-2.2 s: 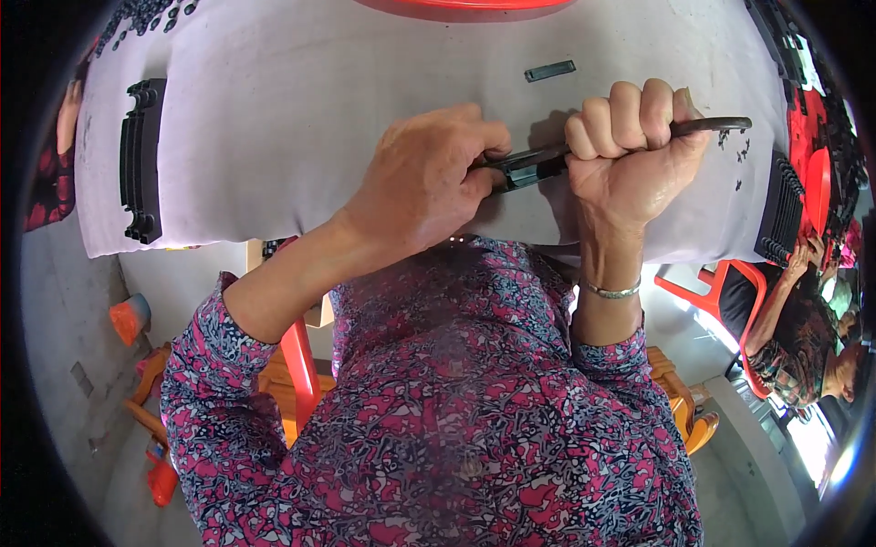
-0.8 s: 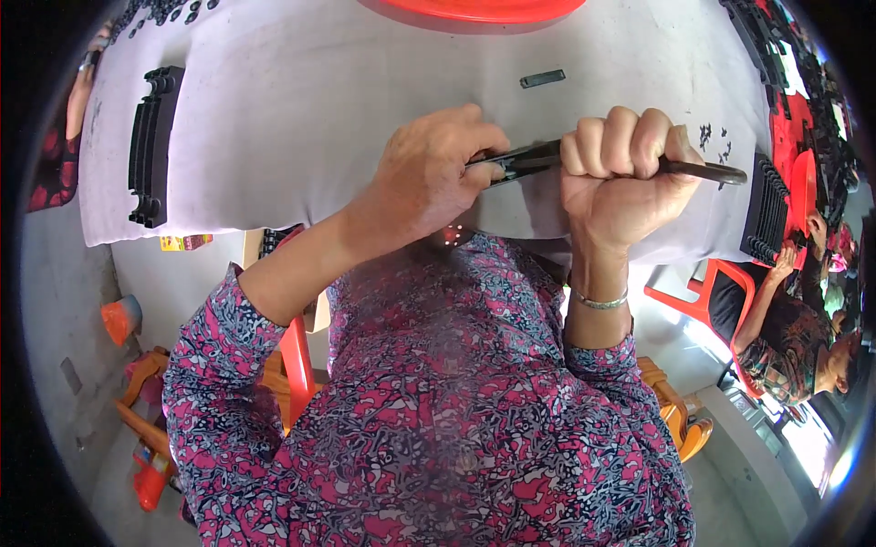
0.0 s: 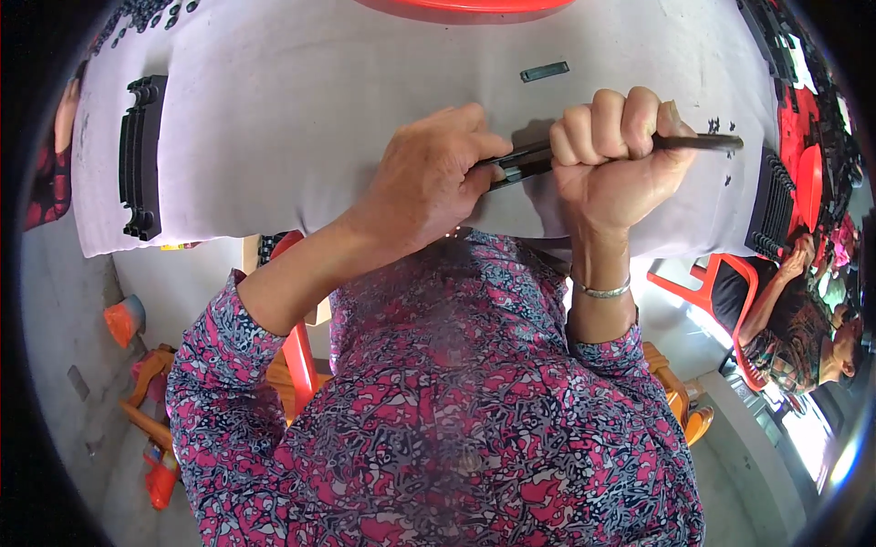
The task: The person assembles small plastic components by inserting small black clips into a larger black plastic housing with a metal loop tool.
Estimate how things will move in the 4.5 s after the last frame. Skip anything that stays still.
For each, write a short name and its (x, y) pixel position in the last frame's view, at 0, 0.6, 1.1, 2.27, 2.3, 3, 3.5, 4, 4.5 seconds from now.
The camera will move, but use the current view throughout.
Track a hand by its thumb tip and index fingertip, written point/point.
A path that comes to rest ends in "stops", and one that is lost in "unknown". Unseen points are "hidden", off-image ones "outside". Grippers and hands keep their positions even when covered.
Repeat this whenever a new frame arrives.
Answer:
metal loop tool: (632, 142) (625, 144) hidden (647, 134) (656, 137) (679, 177) (677, 174) (641, 128) (635, 134)
black plastic housing: (504, 170) (494, 164) (495, 164) (494, 152) (493, 151) (461, 163) (478, 149) (485, 155) (490, 161)
left hand: (489, 170)/(502, 145) (483, 161)/(496, 140) (487, 161)/(495, 136) (487, 157)/(492, 119) (487, 157)/(491, 117) (429, 162)/(473, 146) (455, 190)/(462, 100) (467, 196)/(482, 172) (463, 199)/(482, 178)

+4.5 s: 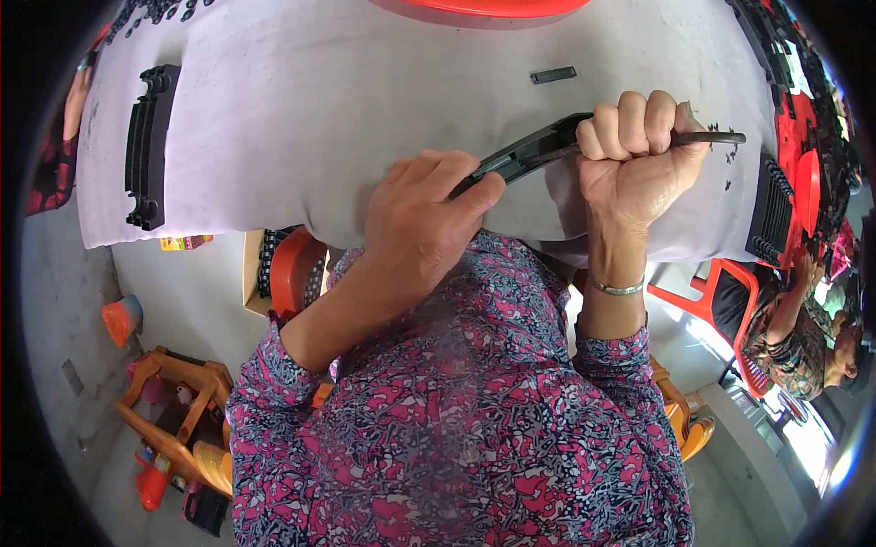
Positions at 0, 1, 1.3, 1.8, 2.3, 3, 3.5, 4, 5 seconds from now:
metal loop tool: (643, 139) (642, 146) (646, 150) (644, 144) (640, 139) (629, 135) (664, 171) (575, 178) (588, 203)
black plastic housing: (504, 164) (502, 172) (506, 172) (507, 172) (508, 172) (507, 170) (500, 165) (494, 166) (501, 185)
left hand: (476, 202)/(496, 181) (473, 214)/(493, 188) (488, 214)/(507, 185) (482, 213)/(505, 187) (480, 217)/(505, 186) (486, 205)/(509, 180) (461, 207)/(468, 158) (459, 194)/(465, 165) (469, 217)/(492, 178)
right hand: (698, 107)/(656, 146) (688, 109)/(652, 154) (696, 119)/(657, 159) (686, 108)/(653, 153) (678, 102)/(650, 146) (684, 96)/(636, 138) (701, 114)/(634, 139) (531, 164)/(527, 170) (556, 172)/(548, 163)

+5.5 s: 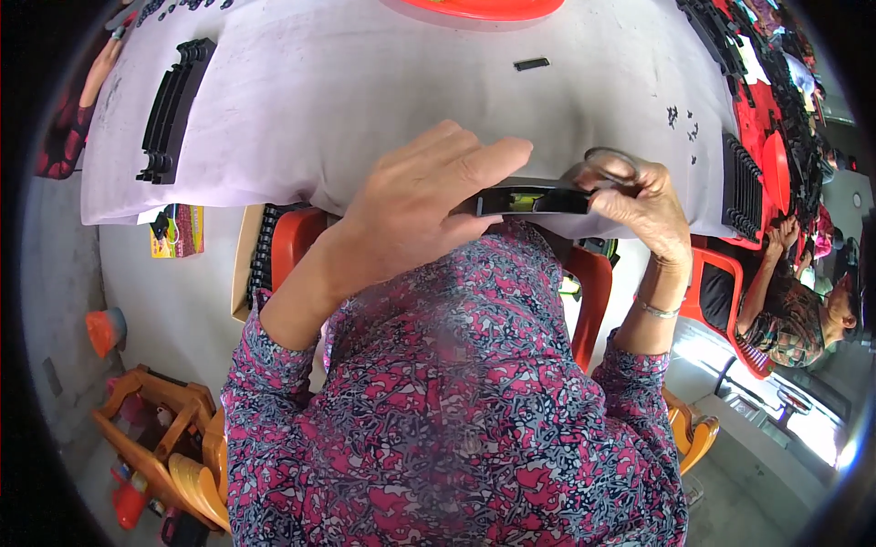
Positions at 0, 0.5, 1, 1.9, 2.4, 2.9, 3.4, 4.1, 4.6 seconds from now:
metal loop tool: (600, 185) (577, 202) (572, 190) (670, 239) (607, 218) (601, 202) (597, 245) (709, 258) (741, 202)
black plastic housing: (517, 200) (528, 221) (522, 151) (574, 153) (590, 169) (580, 165) (591, 175) (591, 172) (661, 222)
left hand: (488, 209)/(525, 147) (506, 237)/(569, 162) (536, 184)/(483, 44) (532, 200)/(552, 126) (552, 227)/(569, 149) (545, 209)/(555, 154) (540, 216)/(565, 153) (540, 215)/(564, 150) (593, 237)/(633, 183)
right hand: (590, 194)/(585, 158) (557, 235)/(543, 189) (532, 205)/(533, 185) (647, 215)/(660, 213) (579, 207)/(587, 185) (582, 195)/(583, 177) (559, 232)/(583, 199) (686, 230)/(701, 210) (721, 265)/(693, 174)

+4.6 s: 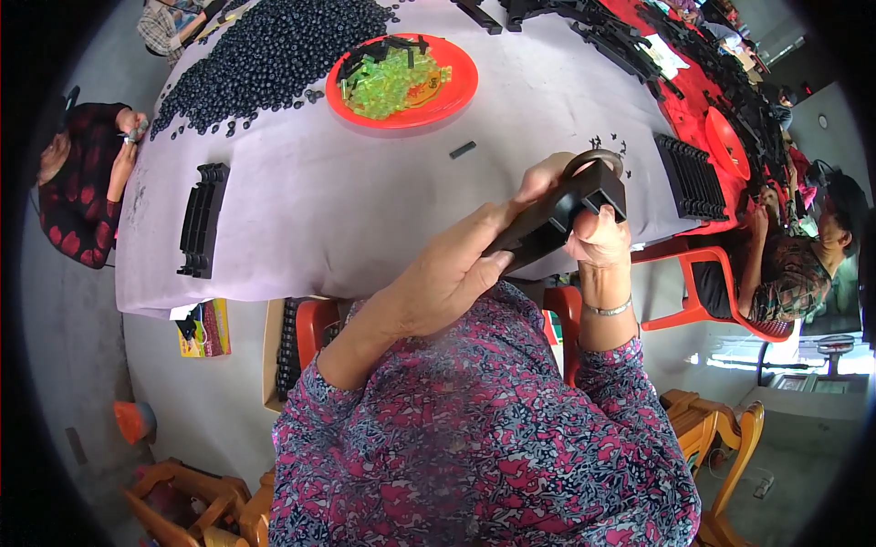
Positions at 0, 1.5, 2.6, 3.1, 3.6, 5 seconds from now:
metal loop tool: (589, 178) (568, 174) (581, 192) (504, 158) stops
black plastic housing: (541, 226) (534, 204) (424, 202) (430, 210) stops
left hand: (502, 257)/(522, 209) (514, 212)/(517, 199) (428, 198)/(424, 195) (428, 206)/(425, 194) stops
right hand: (584, 230)/(549, 180) (582, 174)/(552, 178) (598, 151)/(569, 192) (518, 100)/(513, 142) (506, 99)/(504, 144) (505, 103)/(502, 144)

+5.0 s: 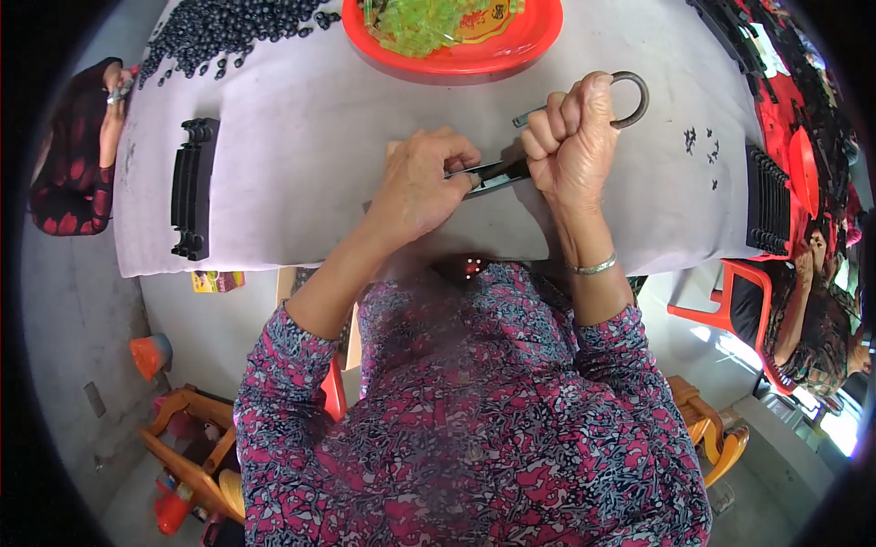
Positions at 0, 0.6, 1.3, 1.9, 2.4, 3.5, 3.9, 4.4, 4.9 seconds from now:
metal loop tool: (572, 137) (626, 125) (583, 140) stops
black plastic housing: (468, 181) (467, 177) (472, 179) (481, 175) (321, 157) (180, 184) hidden hidden hidden
left hand: (466, 176)/(466, 163) (455, 174)/(457, 153) (461, 199)/(457, 165) (469, 185)/(476, 152) (336, 173)/(320, 149) (229, 186)/(199, 181) (165, 219)/(142, 248) (161, 203)/(155, 230) (157, 211)/(153, 229)
right hand: (597, 68)/(581, 122) (674, 64)/(632, 82) (606, 127)/(602, 122) (497, 223)/(508, 163) (505, 198)/(513, 163) (500, 220)/(502, 212) (506, 210)/(506, 205) (512, 204)/(512, 201) (512, 205)/(514, 201)

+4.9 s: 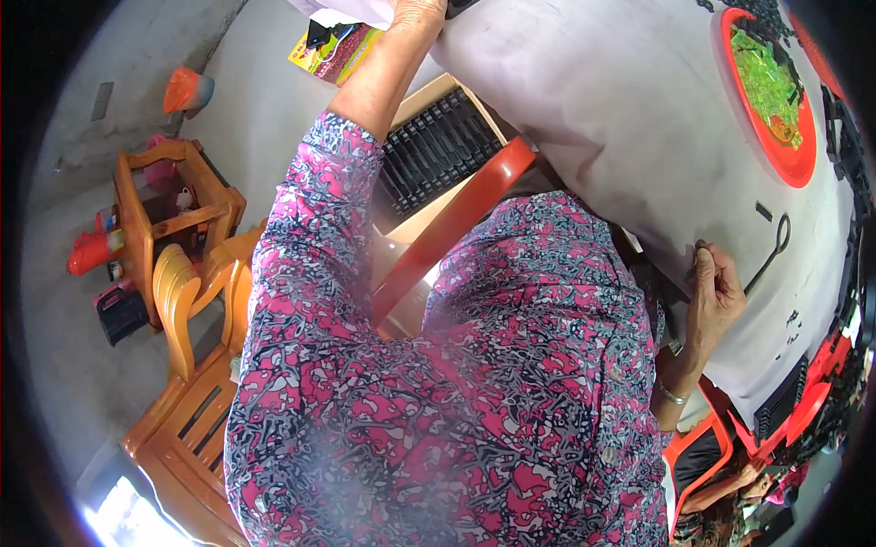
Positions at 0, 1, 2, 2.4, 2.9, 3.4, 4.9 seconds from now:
black plastic housing: hidden hidden (846, 165) (856, 206) (767, 188) (751, 204) (755, 217)
left hand: outside (678, 66)/(682, 60) (669, 88)/(683, 76) (675, 85)/(683, 72) (722, 137)/(741, 80) (681, 181)/(693, 152) (686, 205)/(700, 175)
right hand: (701, 250)/(701, 249) (815, 228)/(817, 225) (830, 165)/(834, 188) (831, 230)/(829, 233) (743, 247)/(761, 229) (745, 241)/(755, 221) (775, 231)/(778, 219)

